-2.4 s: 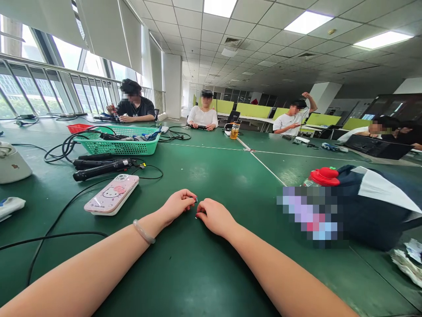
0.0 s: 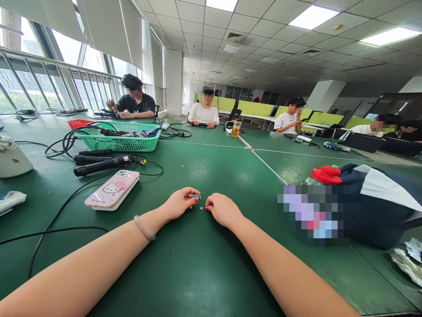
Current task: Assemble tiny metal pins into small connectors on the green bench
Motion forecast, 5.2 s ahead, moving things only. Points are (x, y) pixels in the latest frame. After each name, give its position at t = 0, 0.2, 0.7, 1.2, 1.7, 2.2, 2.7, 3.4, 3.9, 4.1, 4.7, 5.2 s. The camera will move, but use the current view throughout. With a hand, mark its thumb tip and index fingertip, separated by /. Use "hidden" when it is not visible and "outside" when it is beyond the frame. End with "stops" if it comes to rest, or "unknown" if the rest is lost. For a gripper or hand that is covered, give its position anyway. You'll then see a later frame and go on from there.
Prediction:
left hand: (200, 201)/(200, 196) (200, 202)/(200, 197) (201, 206)/(202, 201) (201, 205)/(203, 202) (199, 200)/(204, 197) (199, 198)/(204, 195) (152, 185)/(156, 186) (154, 181)/(158, 180) (195, 196)/(201, 192) (204, 201)/(211, 195) (194, 194)/(199, 198) (194, 193)/(197, 196)
right hand: (209, 207)/(208, 210) (210, 205)/(210, 209) (207, 198)/(205, 202) (205, 199)/(203, 203) (200, 203)/(203, 203) (194, 205)/(199, 204) (210, 196)/(210, 202) (209, 199)/(208, 204) (197, 210)/(198, 202) (198, 208)/(200, 211) (203, 211)/(203, 208) (207, 205)/(199, 203)

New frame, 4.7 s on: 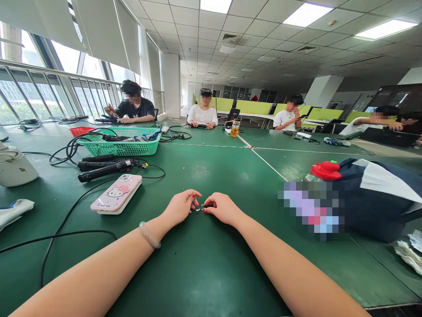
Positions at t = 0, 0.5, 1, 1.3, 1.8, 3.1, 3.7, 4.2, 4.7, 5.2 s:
left hand: (196, 195)/(201, 199) (196, 194)/(200, 197) (201, 202)/(203, 195) (202, 203)/(204, 195) (202, 204)/(205, 195) (195, 199)/(199, 197) (195, 199)/(200, 196) (196, 203)/(198, 198) stops
right hand: (205, 211)/(205, 208) (209, 205)/(202, 203) (205, 199)/(205, 191) (205, 199)/(206, 190) (205, 198)/(207, 188) (206, 209)/(204, 213) (203, 213)/(203, 216) (202, 212)/(202, 214) (200, 207)/(201, 211) (199, 210)/(198, 208)

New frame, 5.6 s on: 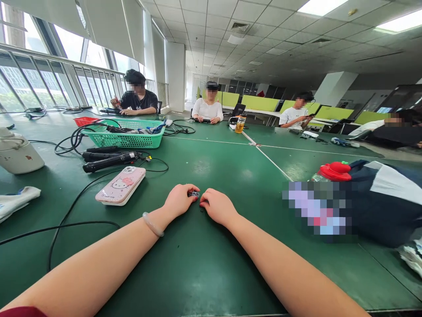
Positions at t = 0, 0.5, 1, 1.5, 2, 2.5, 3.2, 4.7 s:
small blue and metal connector: (194, 194) (196, 195) (200, 194) (202, 196) (202, 194) (197, 193) (198, 194) (203, 197)
left hand: (196, 198)/(199, 193) (197, 199)/(200, 193) (201, 197)/(203, 194) (206, 201)/(206, 197) (202, 197)/(204, 193) (198, 194)/(201, 192) (198, 196)/(201, 192) (205, 200)/(206, 197)
right hand: (202, 204)/(202, 206) (200, 201)/(201, 203) (204, 197)/(204, 202) (206, 193)/(206, 197) (209, 195)/(209, 197) (200, 205)/(201, 205) (207, 195)/(206, 199) (208, 195)/(206, 198)

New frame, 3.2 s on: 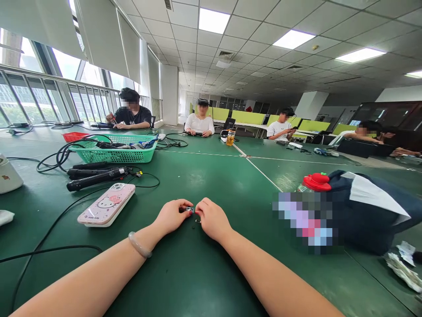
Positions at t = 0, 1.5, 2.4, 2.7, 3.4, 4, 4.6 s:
right hand: (199, 210)/(197, 214) (199, 210)/(197, 213) (197, 227)/(197, 228) (198, 224)/(196, 222) (198, 226)/(199, 226) (202, 212)/(201, 217) (197, 225)/(195, 220)

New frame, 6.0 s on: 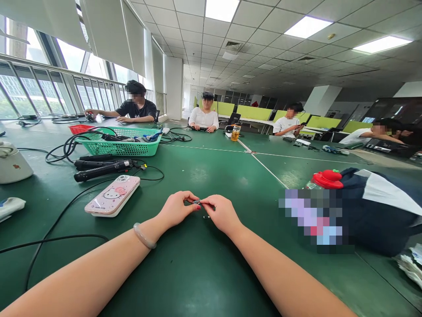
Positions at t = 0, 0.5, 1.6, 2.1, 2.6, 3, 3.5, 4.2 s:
tiny metal pin: (205, 217) (205, 217) (205, 217) (205, 217) (206, 215) (208, 214) (207, 203) (201, 209)
left hand: (200, 206)/(199, 202) (200, 204)/(199, 201) (200, 206)/(199, 201) (200, 207)/(199, 202) (200, 208)/(199, 202) (200, 210)/(199, 204) (201, 213)/(200, 207) (202, 216)/(200, 211)
right hand: (204, 204)/(198, 204) (204, 203)/(196, 200) (209, 214)/(207, 217) (210, 216)/(208, 217) (209, 217)/(208, 220) (212, 213)/(211, 216) (213, 201)/(210, 206) (205, 206)/(202, 210)

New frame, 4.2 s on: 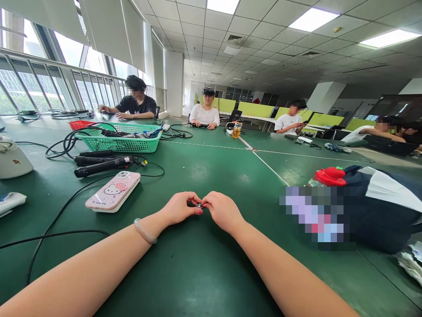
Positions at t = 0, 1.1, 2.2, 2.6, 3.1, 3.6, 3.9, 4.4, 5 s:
small blue and metal connector: hidden hidden hidden hidden hidden (200, 200) (202, 200) (203, 201) (191, 197)
left hand: (202, 212)/(201, 207) (196, 204)/(199, 198) (159, 184)/(162, 183) (195, 197)/(198, 193) (203, 200)/(205, 195) (199, 198)/(201, 195) (202, 207)/(204, 195) (203, 209)/(207, 197) (193, 202)/(196, 194)
right hand: (206, 203)/(203, 206) (195, 210)/(200, 211) (203, 206)/(204, 211) (199, 211)/(201, 208) (200, 211)/(202, 209) (206, 202)/(204, 201) (203, 200)/(206, 204) (205, 201)/(206, 205) (203, 210)/(201, 208)

